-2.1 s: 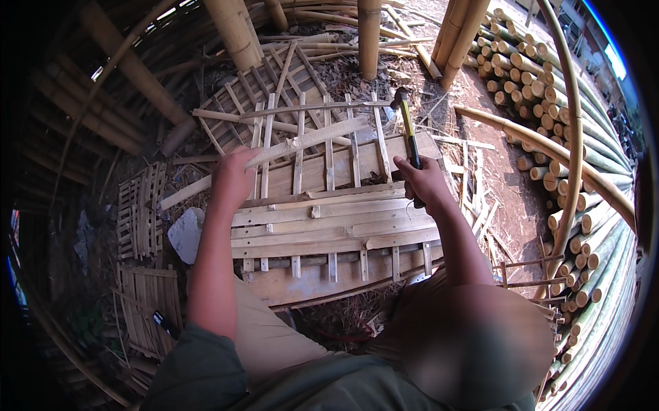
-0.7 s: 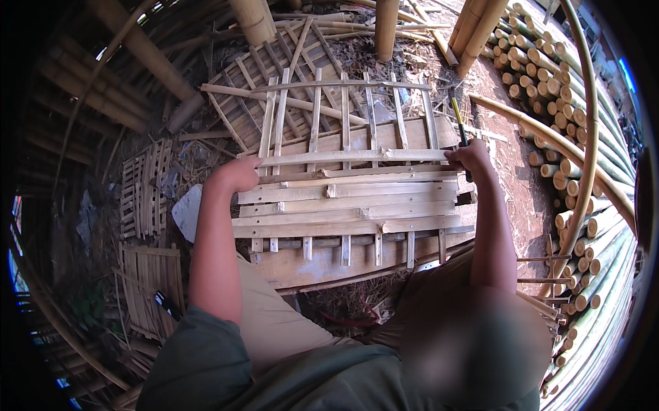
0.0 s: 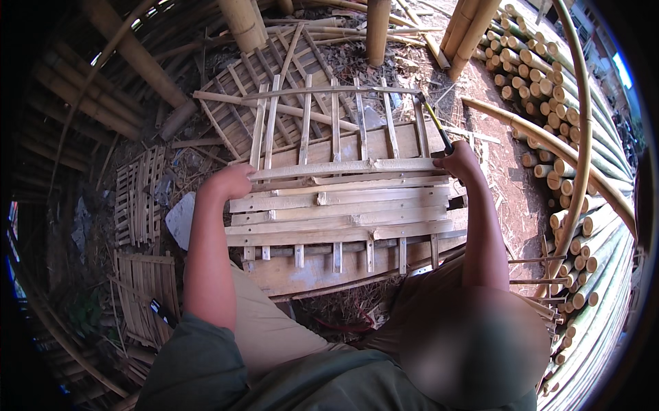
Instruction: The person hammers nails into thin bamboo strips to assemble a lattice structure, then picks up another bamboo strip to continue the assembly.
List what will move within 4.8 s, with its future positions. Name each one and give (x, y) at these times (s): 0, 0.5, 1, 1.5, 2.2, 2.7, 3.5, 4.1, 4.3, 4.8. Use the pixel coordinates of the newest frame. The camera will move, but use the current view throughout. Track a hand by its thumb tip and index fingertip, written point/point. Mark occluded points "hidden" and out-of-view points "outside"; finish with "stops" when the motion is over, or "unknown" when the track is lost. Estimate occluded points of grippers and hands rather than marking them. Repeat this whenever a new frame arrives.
claw hammer with yellow and black handle: (442, 135) (442, 132) (439, 133) (438, 136) (439, 136) (468, 91) (417, 166) (416, 150) (412, 146) (415, 153)
long flat bamboo strip: (337, 167) (337, 169) (337, 168) (335, 168) (332, 153) (336, 150) (332, 147) stops
left hand: (247, 179)/(254, 172) (241, 184)/(253, 171) (245, 186)/(254, 180) (253, 192)/(255, 185) (284, 172)/(281, 148) (314, 175)/(319, 155) (318, 175)/(317, 151) (320, 174)/(319, 150) (319, 171)/(307, 143) (316, 173)/(304, 148)
right hand: (436, 164)/(449, 159) (433, 164)/(446, 160) (431, 165)/(443, 160) (428, 165)/(440, 168) (425, 161)/(440, 170) (464, 115)/(463, 135) (425, 169)/(436, 174) (429, 164)/(440, 156) (424, 158)/(435, 153) (423, 161)/(438, 161)

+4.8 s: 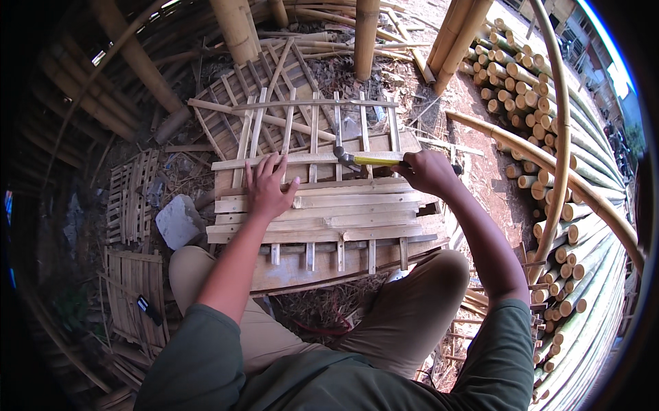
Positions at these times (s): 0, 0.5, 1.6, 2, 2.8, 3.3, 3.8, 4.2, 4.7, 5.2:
left hand: (295, 179)/(284, 155) (279, 171)/(279, 154) stops
right hand: (395, 169)/(410, 169) (397, 168)/(415, 169) (395, 169)/(411, 169) (401, 168)/(418, 169) (396, 165)/(416, 167) (393, 167)/(410, 165) (398, 168)/(417, 168) (393, 167)/(409, 168) (408, 158)/(414, 143) (404, 160)/(417, 159)

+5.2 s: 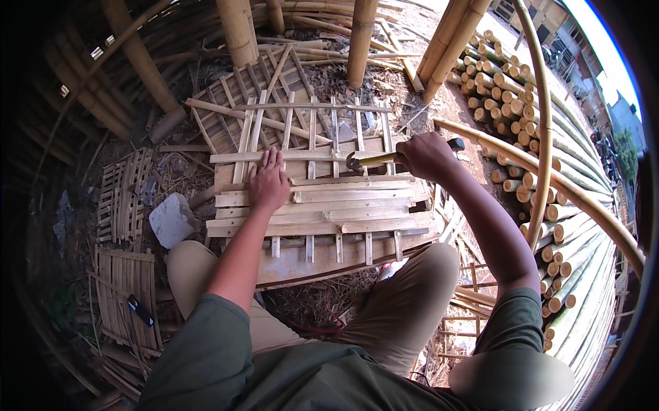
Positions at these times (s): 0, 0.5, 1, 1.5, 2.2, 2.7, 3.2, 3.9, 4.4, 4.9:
claw hammer with yellow and black handle: (390, 157) (371, 137) (387, 150) (396, 159) (371, 136) (390, 157) (401, 130) (402, 141) (401, 146) (400, 150)
long flat bamboo strip: (307, 155) (308, 155) (308, 155) (309, 154) (307, 155) (312, 156) (305, 161) (308, 168) (308, 170) (311, 172)
right hand: (398, 161)/(410, 159) (384, 147)/(401, 146) (397, 156)/(412, 156) (398, 155)/(408, 156) (384, 147)/(401, 145) (403, 163)/(414, 164) (403, 143)/(413, 164) (393, 160)/(406, 163) (391, 169)/(404, 166) (392, 173)/(406, 167)

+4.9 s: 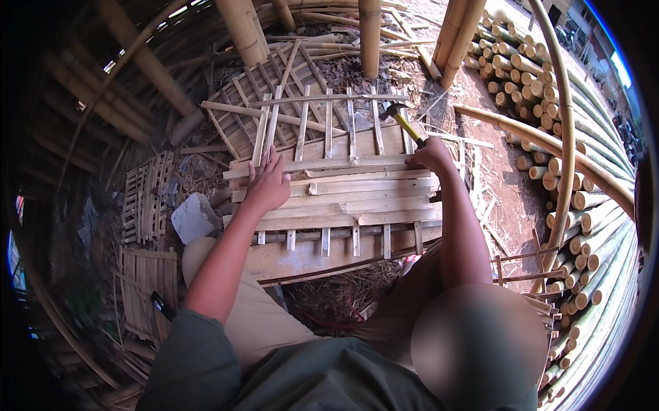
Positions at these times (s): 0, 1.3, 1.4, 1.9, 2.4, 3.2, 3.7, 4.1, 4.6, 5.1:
left hand: (286, 173)/(279, 152) (284, 187)/(278, 172) (284, 189)/(279, 173) (284, 188)/(277, 173) (285, 188)/(277, 180) (285, 187)/(272, 186) (286, 189)/(278, 180) (288, 187)/(278, 183) (286, 192)/(280, 177) (287, 185)/(282, 160)

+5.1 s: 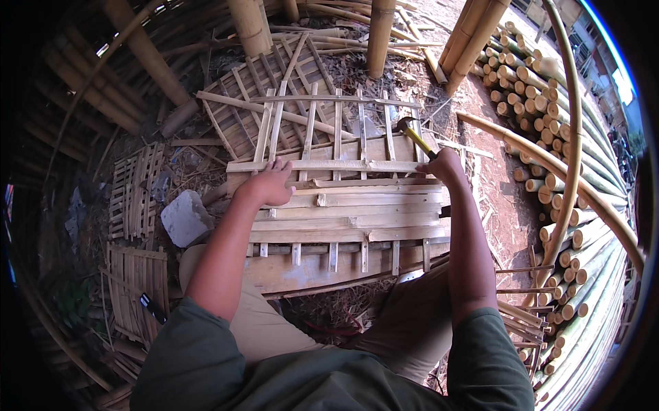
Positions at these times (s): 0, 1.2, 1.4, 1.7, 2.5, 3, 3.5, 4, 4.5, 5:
claw hammer with yellow and black handle: (424, 147) (425, 146) (426, 145) (427, 147) (426, 146) (427, 147) (426, 146) (426, 145) (439, 131) (436, 170)
left hand: (293, 190)/(287, 162) (296, 182)/(289, 157) (286, 175)/(287, 156) (269, 173)/(276, 165) (278, 178)/(278, 173) (275, 177)/(274, 169) (273, 174)/(271, 170) (287, 167)/(287, 163) (284, 167)/(283, 165) (287, 179)/(286, 167)
right hand: (419, 169)/(436, 165) (420, 169)/(437, 161) (423, 170)/(439, 162) (427, 172)/(438, 165) (427, 173)/(438, 165) (425, 173)/(438, 164) (425, 173)/(437, 165) (426, 169)/(438, 165) (442, 140)/(451, 160) (450, 177)/(446, 173)

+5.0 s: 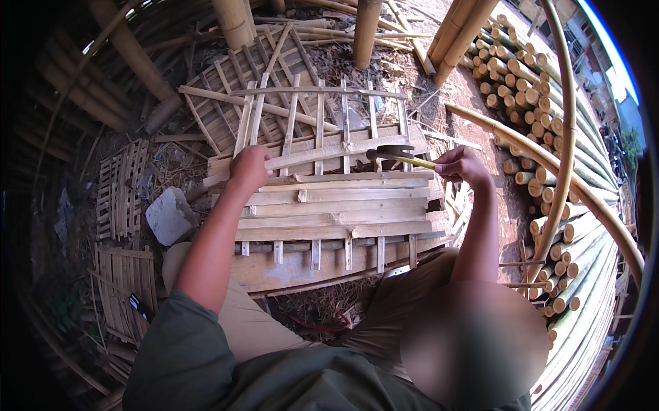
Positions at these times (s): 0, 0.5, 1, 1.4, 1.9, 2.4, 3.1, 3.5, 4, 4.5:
claw hammer with yellow and black handle: (422, 163) (422, 146) (424, 134) (418, 140) (414, 140) (417, 139) (414, 139) (412, 138) (416, 132) (420, 133)
left hand: (269, 174)/(267, 162) (266, 170)/(265, 160) (267, 169)/(272, 163) (268, 170)/(270, 165) (265, 170)/(269, 165) (269, 171)/(271, 164) (271, 171)/(273, 166) (271, 171)/(271, 165) (277, 164)/(279, 155) (275, 160)/(279, 150)
right hand: (437, 171)/(432, 166) (428, 153)/(437, 167) (415, 160)/(431, 160) (414, 164)/(428, 162) (411, 169)/(426, 162) (409, 167)/(423, 162) (411, 167)/(422, 161) (410, 166)/(420, 161) (411, 156)/(426, 158) (413, 148)/(429, 157)

